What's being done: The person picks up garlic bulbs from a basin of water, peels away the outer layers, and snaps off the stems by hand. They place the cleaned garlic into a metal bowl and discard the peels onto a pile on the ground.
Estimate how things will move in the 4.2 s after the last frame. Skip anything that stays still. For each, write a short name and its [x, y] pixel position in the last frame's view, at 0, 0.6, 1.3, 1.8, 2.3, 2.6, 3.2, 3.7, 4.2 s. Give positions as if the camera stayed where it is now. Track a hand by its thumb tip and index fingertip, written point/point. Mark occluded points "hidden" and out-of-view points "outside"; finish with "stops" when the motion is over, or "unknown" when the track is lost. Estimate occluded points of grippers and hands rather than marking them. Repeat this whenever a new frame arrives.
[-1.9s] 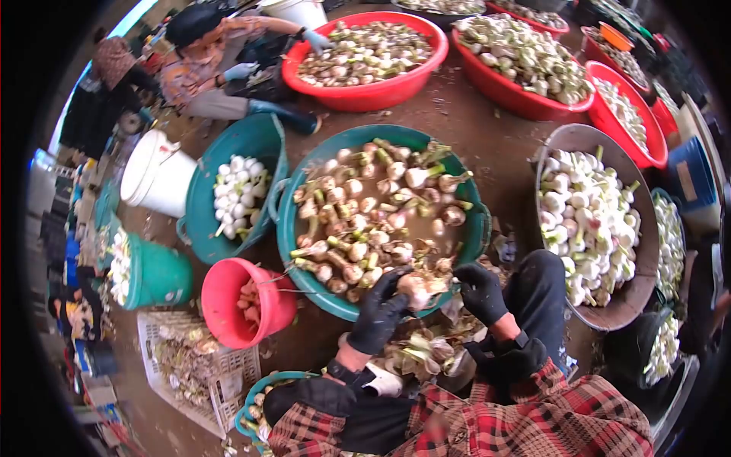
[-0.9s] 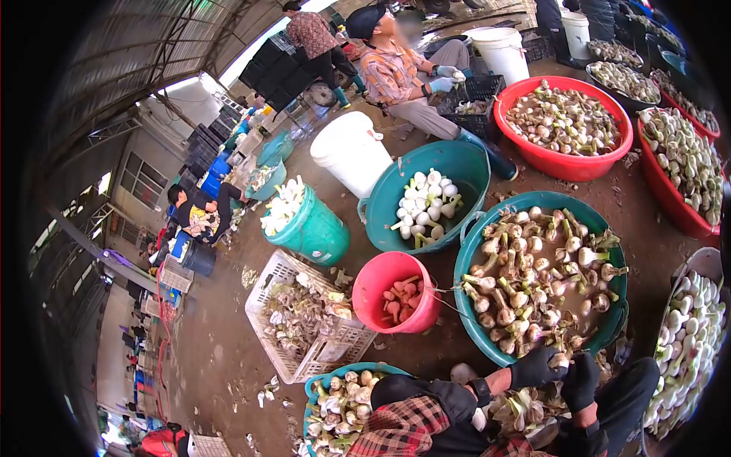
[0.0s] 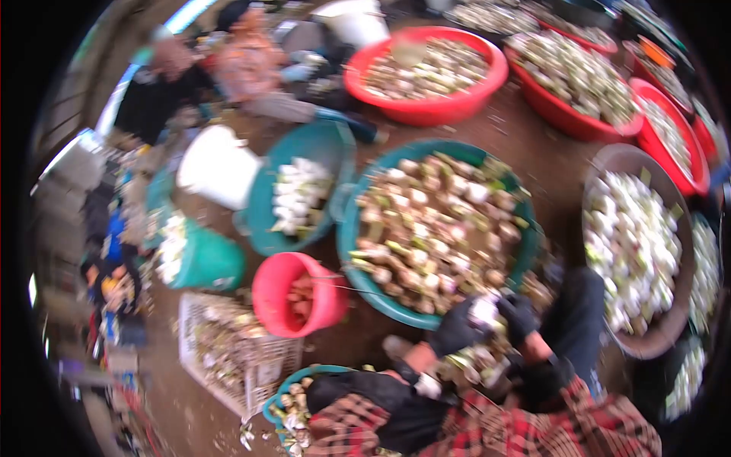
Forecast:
garlic bulb: [485, 311] [481, 333] [620, 238] hidden hidden hidden hidden hidden hidden
left hand: [491, 326]/[487, 297] [478, 327]/[487, 320] [486, 323]/[488, 318] [479, 318]/[480, 316] [480, 317]/[481, 316] [475, 314]/[476, 313] [448, 285]/[457, 287] [457, 295]/[449, 277] [461, 300]/[454, 278]
right hand: [497, 300]/[495, 306] [509, 313]/[516, 306] [603, 259]/[597, 251] [465, 292]/[471, 277] [466, 292]/[469, 281] [453, 283]/[467, 265] [470, 291]/[470, 277] [479, 287]/[480, 277] [478, 293]/[482, 292]

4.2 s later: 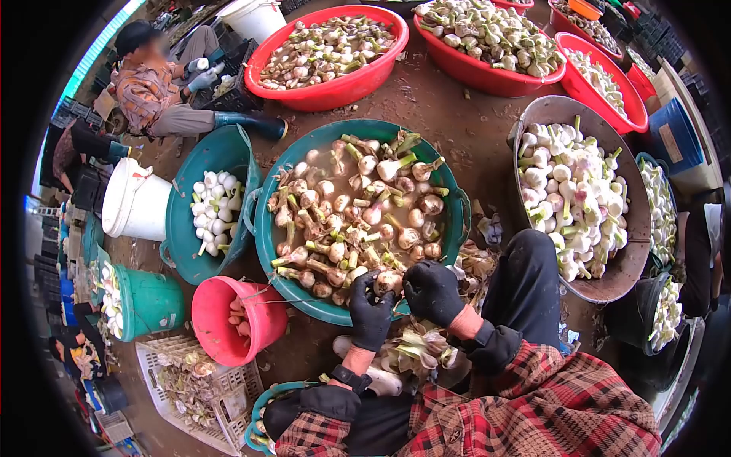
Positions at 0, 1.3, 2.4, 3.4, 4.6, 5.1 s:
garlic bulb: [388, 282] [402, 291] [426, 315] hidden hidden hidden
left hand: [390, 294]/[377, 272] [406, 297]/[404, 282] [424, 321]/[426, 289] [425, 316]/[425, 305] [404, 290]/[397, 272] [397, 285]/[388, 271]
right hand: [406, 284]/[410, 282] [422, 292]/[421, 287] [427, 290]/[428, 290] [570, 205]/[587, 198] [421, 269]/[418, 267] [415, 273]/[418, 265]

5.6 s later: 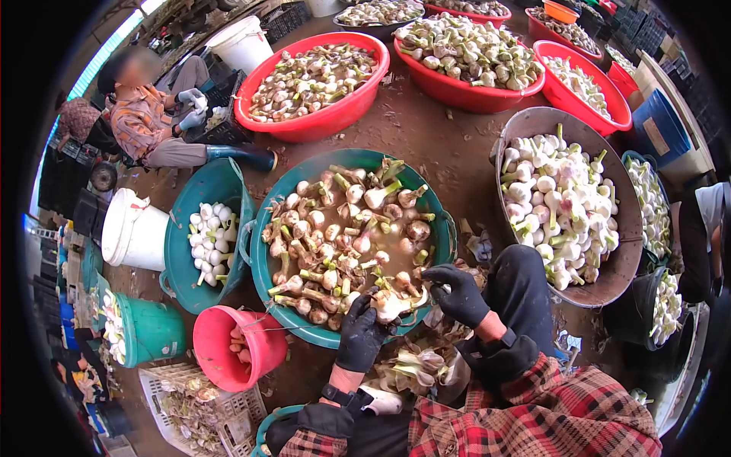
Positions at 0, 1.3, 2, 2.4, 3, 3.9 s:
garlic bulb: [388, 305] [405, 318] [422, 342] [386, 319] hidden hidden
left hand: [373, 309]/[378, 291] [414, 325]/[398, 304] [421, 348]/[422, 316] [390, 324]/[385, 309] [421, 334]/[417, 322] [365, 300]/[386, 294]
right hand: [430, 291]/[425, 279] [417, 314]/[418, 309] [426, 310]/[429, 311] [429, 325]/[420, 297] [527, 236]/[530, 212] [415, 296]/[411, 284]

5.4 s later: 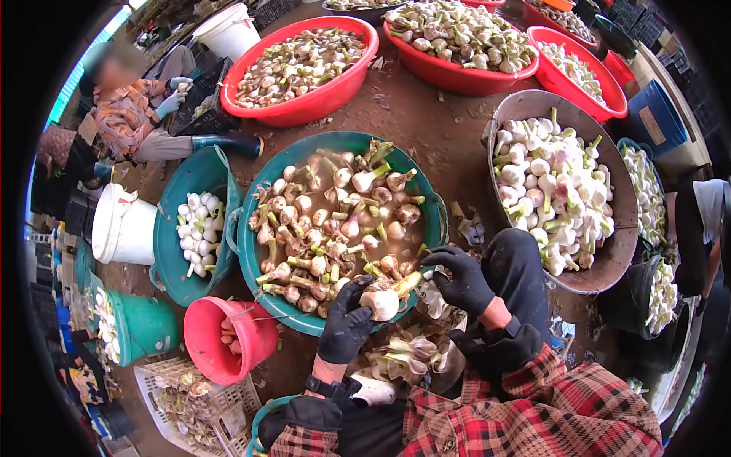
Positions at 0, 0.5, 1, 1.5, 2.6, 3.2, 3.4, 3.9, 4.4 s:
garlic bulb: [382, 304] [382, 303] [389, 308] [389, 308] [390, 304] [400, 305] [389, 307] [401, 315] [381, 317]
left hand: [370, 309]/[369, 280] [391, 312]/[382, 287] [404, 319]/[388, 286] [399, 317]/[384, 290] [396, 317]/[384, 285] [405, 321]/[386, 282] [401, 317]/[386, 292] [398, 329]/[391, 290] [378, 318]/[384, 300]
right hand: [436, 273]/[430, 266] [403, 308]/[401, 296] [408, 302]/[406, 295] [403, 303]/[403, 297] [407, 305]/[406, 293] [413, 294]/[415, 296] [408, 296]/[410, 298] [413, 296]/[416, 296] [429, 307]/[418, 286]

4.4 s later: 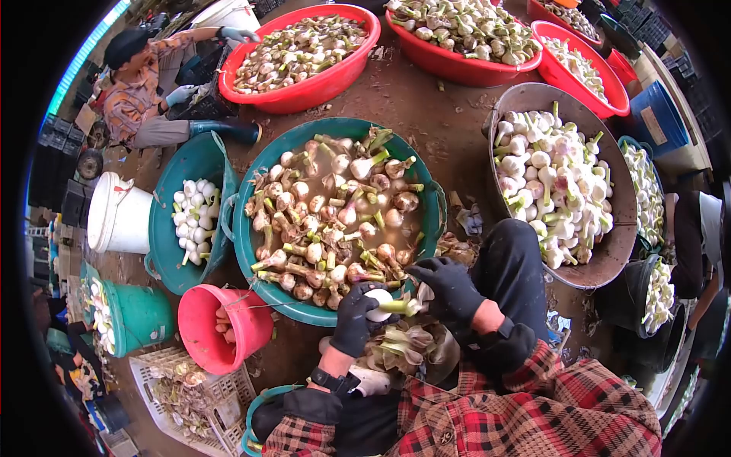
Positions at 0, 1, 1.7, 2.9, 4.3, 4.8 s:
left hand: [375, 306]/[381, 288] [408, 311]/[405, 301] [384, 290]/[372, 277] [452, 300]/[446, 269] [401, 297]/[395, 273] [414, 310]/[406, 279]
right hand: [426, 296]/[416, 275] [400, 230]/[389, 213] [389, 250]/[399, 237] [442, 283]/[448, 276] [418, 292]/[417, 281] [425, 282]/[427, 278]

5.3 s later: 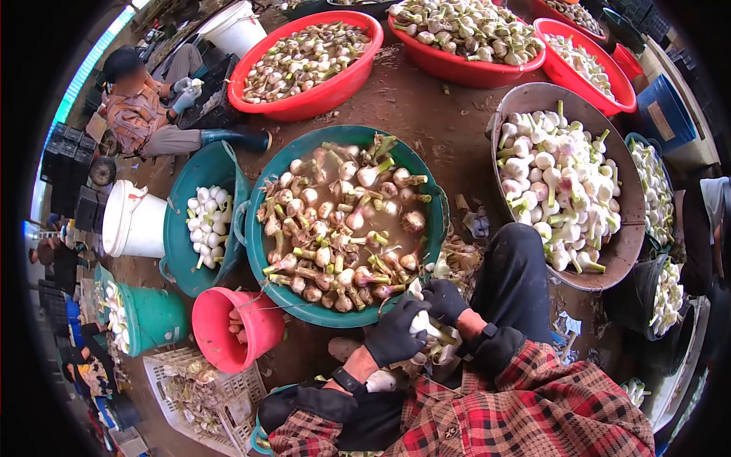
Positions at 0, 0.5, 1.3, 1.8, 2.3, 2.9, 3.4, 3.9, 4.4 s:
garlic bulb: [419, 322] [413, 322] [597, 166] hidden hidden hidden hidden hidden hidden
garlic bulb: [409, 262] [409, 262] [409, 262] [407, 262] [378, 279] [381, 286] [388, 289] [387, 288] [395, 298]
left hand: [422, 330]/[427, 303] [418, 333]/[419, 311] [429, 330]/[424, 319] [404, 312]/[402, 311] [367, 283]/[378, 273] [387, 295]/[373, 276] [391, 298]/[385, 281] [389, 297]/[382, 278] [391, 305]/[394, 284]
right hand: [422, 294]/[424, 294] [426, 289]/[428, 276] [582, 213]/[574, 200] [378, 287]/[379, 275] [403, 274]/[398, 260] [397, 291]/[398, 288] [399, 295]/[405, 292] [404, 294]/[406, 283] [451, 266]/[446, 259]

